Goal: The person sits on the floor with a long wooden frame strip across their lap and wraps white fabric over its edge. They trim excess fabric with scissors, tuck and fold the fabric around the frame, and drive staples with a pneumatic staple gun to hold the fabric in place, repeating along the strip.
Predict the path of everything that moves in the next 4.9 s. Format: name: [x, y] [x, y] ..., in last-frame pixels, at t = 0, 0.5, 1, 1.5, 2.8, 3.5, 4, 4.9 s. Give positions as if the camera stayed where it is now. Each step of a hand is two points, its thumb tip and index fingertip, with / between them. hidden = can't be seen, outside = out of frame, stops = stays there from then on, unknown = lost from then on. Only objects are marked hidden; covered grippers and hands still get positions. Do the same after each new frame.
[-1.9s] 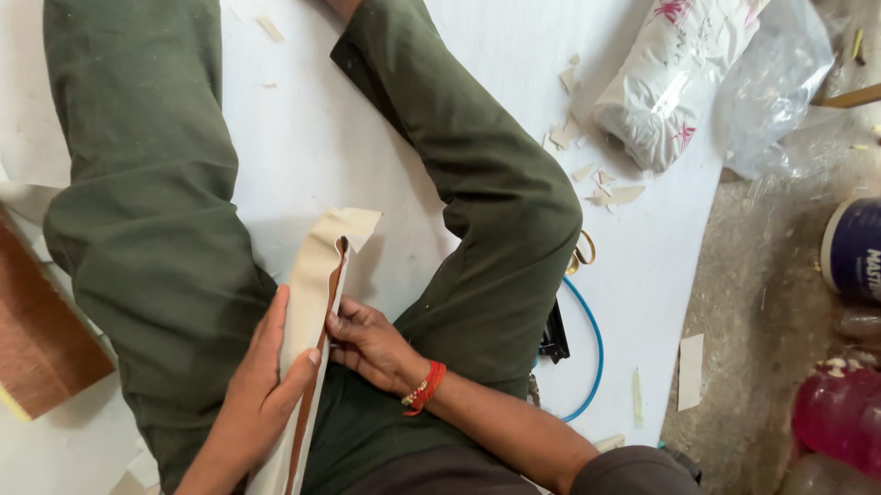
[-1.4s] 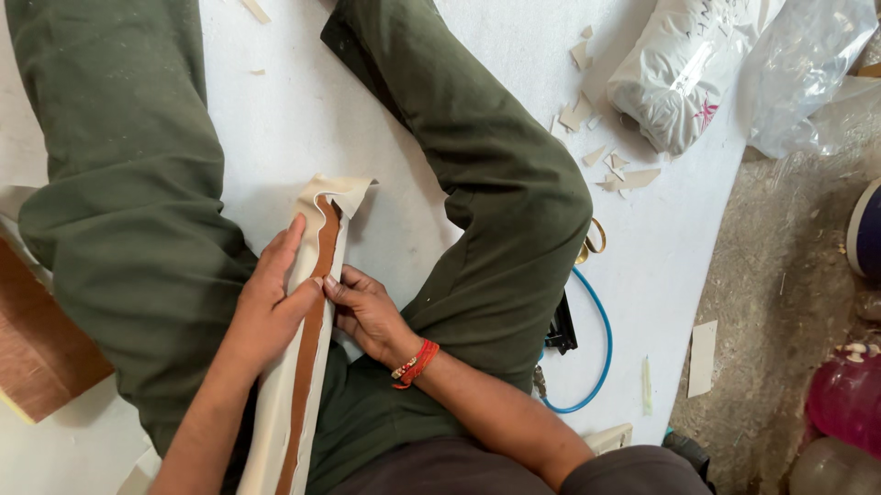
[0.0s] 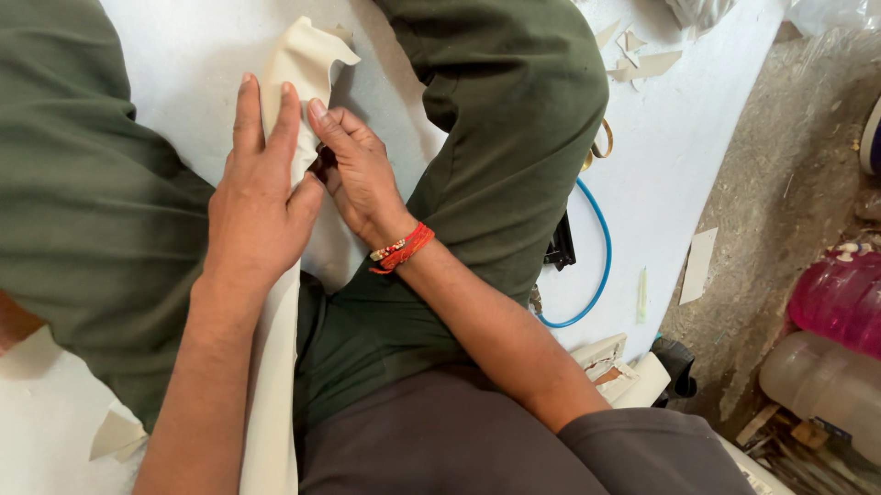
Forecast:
wooden frame strip wrapped in cream fabric: [279, 292] [279, 261] [285, 231] [288, 240] [284, 247] [278, 234] [271, 240] [266, 265]
left hand: [311, 179]/[288, 84] [298, 102]/outside outside [330, 109]/[286, 20] [326, 141]/[299, 52] [299, 121]/[267, 37] [329, 68]/outside [304, 161]/[294, 79]
right hand: [312, 91]/[320, 123] [317, 61]/[276, 84] [339, 89]/[301, 88] [355, 114]/[308, 105] [336, 141]/[307, 158] [327, 120]/[295, 155] [324, 146]/[292, 174] [315, 149]/[287, 172]

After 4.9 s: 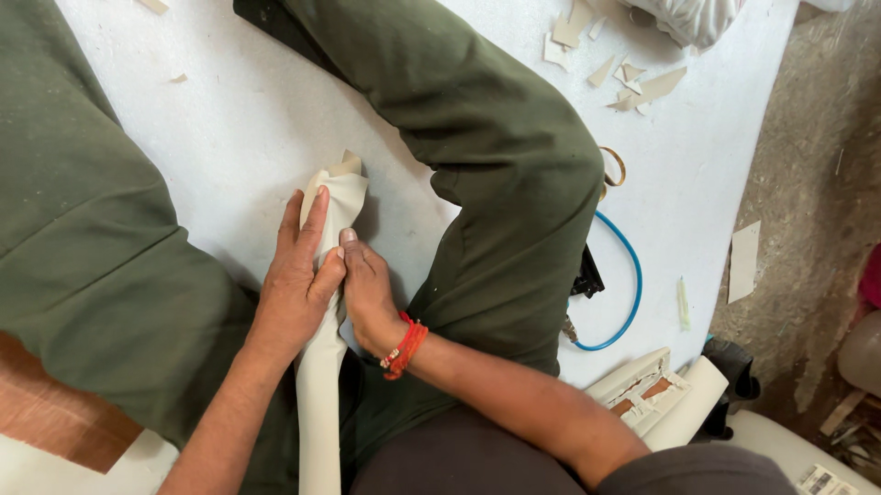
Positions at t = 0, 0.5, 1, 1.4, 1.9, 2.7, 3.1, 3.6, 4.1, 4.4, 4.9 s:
wooden frame strip wrapped in cream fabric: [322, 346] [328, 354] [316, 324] [317, 332] [317, 313] [314, 345] [308, 356] [358, 373] [421, 375] [419, 383] [423, 393]
blue pneumatic staple gun with hose: [585, 275] [585, 275] [585, 275] [585, 275] [585, 275] [585, 275] [585, 275] [585, 275] [543, 259] [592, 247] [523, 376]
left hand: [341, 255]/[323, 189] [337, 279]/[314, 222] [331, 139]/[303, 108] [350, 201]/[307, 135] [341, 135]/[309, 107] [327, 260]/[296, 200] [309, 281]/[271, 217] [337, 360]/[304, 264] [428, 337]/[421, 253] [437, 343]/[432, 255] [440, 348]/[438, 254]
right hand: [348, 232]/[327, 257] [349, 227]/[322, 249] [345, 223]/[318, 247] [351, 239]/[324, 251] [345, 224]/[321, 253] [336, 233]/[319, 261] [311, 235]/[310, 260] [526, 372]/[496, 316] [519, 301]/[556, 256] [585, 286]/[601, 230] [528, 421]/[538, 402]

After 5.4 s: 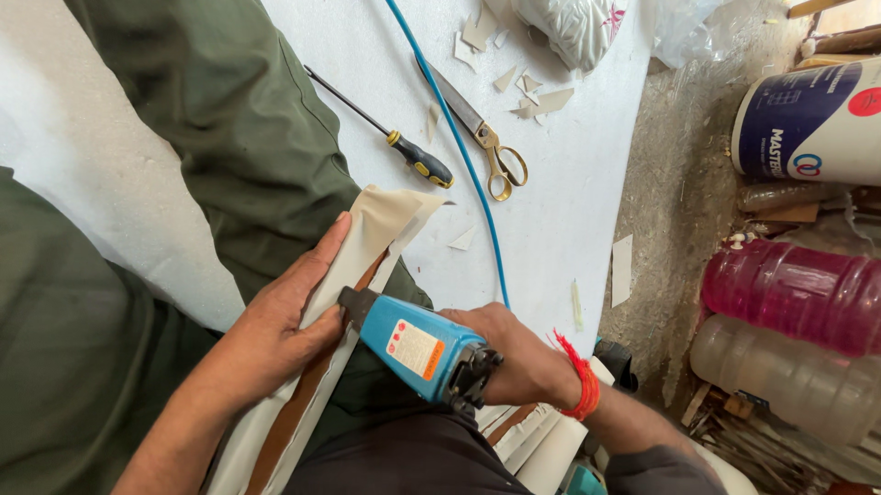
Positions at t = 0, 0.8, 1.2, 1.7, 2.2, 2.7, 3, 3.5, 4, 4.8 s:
wooden frame strip wrapped in cream fabric: [317, 363] [305, 359] [304, 351] [310, 335] [315, 350] [308, 347] [307, 352] [289, 348] [298, 359] [291, 362]
blue pneumatic staple gun with hose: [418, 349] [458, 276] [458, 276] [458, 276] [458, 276] [458, 276] [458, 276] [458, 276] [449, 269] [407, 324]
left hand: [342, 315]/[343, 216] [302, 349]/[297, 258] [304, 353]/[289, 259] [302, 338]/[291, 268] [331, 305]/[325, 251] [326, 305]/[320, 220] [322, 305]/[323, 228] [322, 267]/[341, 195] [328, 264]/[340, 211] [330, 265]/[342, 211]
right hand: [446, 385]/[425, 334] [385, 299]/[384, 285] [325, 290]/[343, 284] [338, 300]/[348, 267] [345, 273]/[348, 244] [339, 270]/[339, 244] [334, 265]/[334, 242] [331, 257]/[328, 251] [438, 310]/[471, 253] [406, 368]/[404, 340]

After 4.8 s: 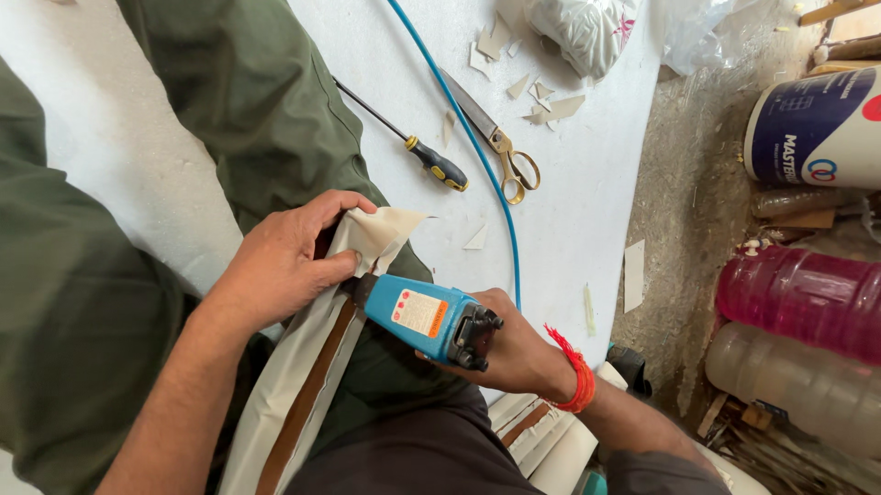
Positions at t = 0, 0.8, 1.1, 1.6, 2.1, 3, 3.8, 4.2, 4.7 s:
wooden frame strip wrapped in cream fabric: [317, 355] [316, 342] [310, 332] [324, 310] [331, 323] [323, 316] [320, 324] [316, 331] [318, 331]
blue pneumatic staple gun with hose: [427, 319] [488, 278] [476, 292] [513, 276] stops
brass-handled scissors: [497, 140] [497, 140] [497, 140] [497, 140] [497, 140] [493, 142] [449, 329] [405, 366] [391, 367]
left hand: [353, 262]/[365, 211] [322, 272]/[345, 248] [298, 267]/[306, 258] [303, 273]/[308, 258] [338, 304]/[313, 246] [304, 242]/[310, 215] [310, 229]/[308, 208] stops
right hand: [425, 363]/[423, 336] [488, 303]/[506, 249] [458, 331]/[482, 262] [385, 265]/[390, 228] [436, 215]/[442, 198] [504, 183]/[513, 160] [489, 398]/[462, 435] [450, 417]/[428, 462] [429, 415]/[412, 457]

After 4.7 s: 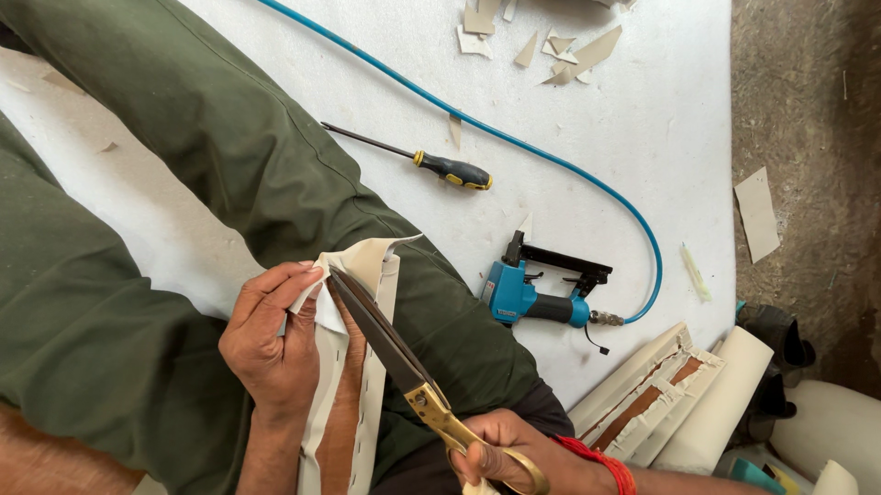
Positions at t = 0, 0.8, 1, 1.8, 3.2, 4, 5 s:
brass-handled scissors: [424, 399] [425, 395] [424, 396] [426, 396] [453, 385] [458, 375] [489, 391]
left hand: [321, 283]/[314, 267] [320, 283]/[316, 270] [318, 284]/[315, 270] [319, 283]/[312, 269] [329, 308]/[327, 288] [335, 307]/[315, 279] [335, 288]/[317, 240]
right hand: [478, 439]/[476, 477] [475, 434]/[481, 474] [476, 437]/[485, 476] [488, 434]/[480, 477] [498, 468]/[496, 449] [492, 464]/[494, 421] [545, 469]/[540, 445]

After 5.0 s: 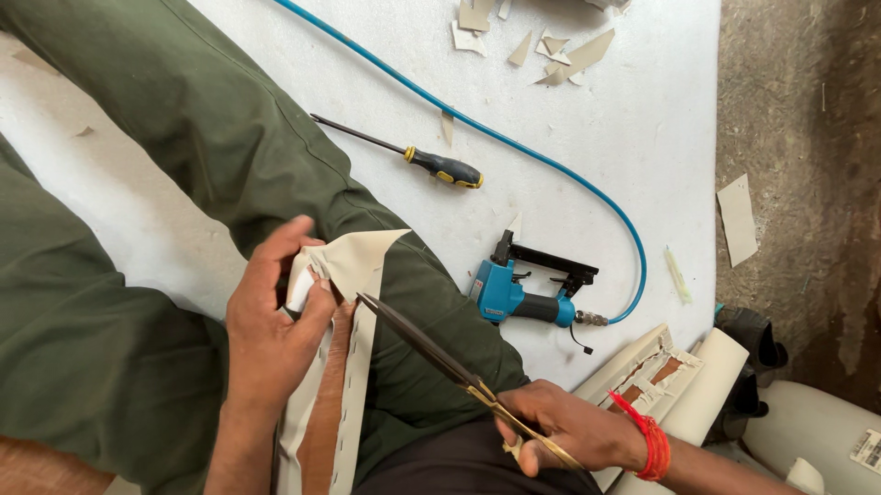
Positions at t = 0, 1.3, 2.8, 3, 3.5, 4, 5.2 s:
wooden frame strip wrapped in cream fabric: [332, 368] [330, 373] [375, 360] [375, 357] [380, 358] [374, 362] [370, 364]
brass-handled scissors: [475, 388] [526, 165] [515, 143] stops
black and yellow screwdriver: [412, 154] [412, 154] [488, 290] [490, 288] [485, 277] [465, 275] [474, 278]
left hand: [321, 282]/[303, 233] [321, 321]/[321, 311] [398, 282]/[345, 310] [398, 283]/[342, 306] [399, 288]/[346, 305] [387, 283]/[344, 302] [383, 278]/[347, 296]
right hand: [528, 466]/[523, 442] [525, 203]/[556, 197] [525, 322]/[510, 276] [531, 322]/[515, 276] [536, 316]/[506, 264] [512, 308]/[487, 261] [503, 284]/[491, 278]

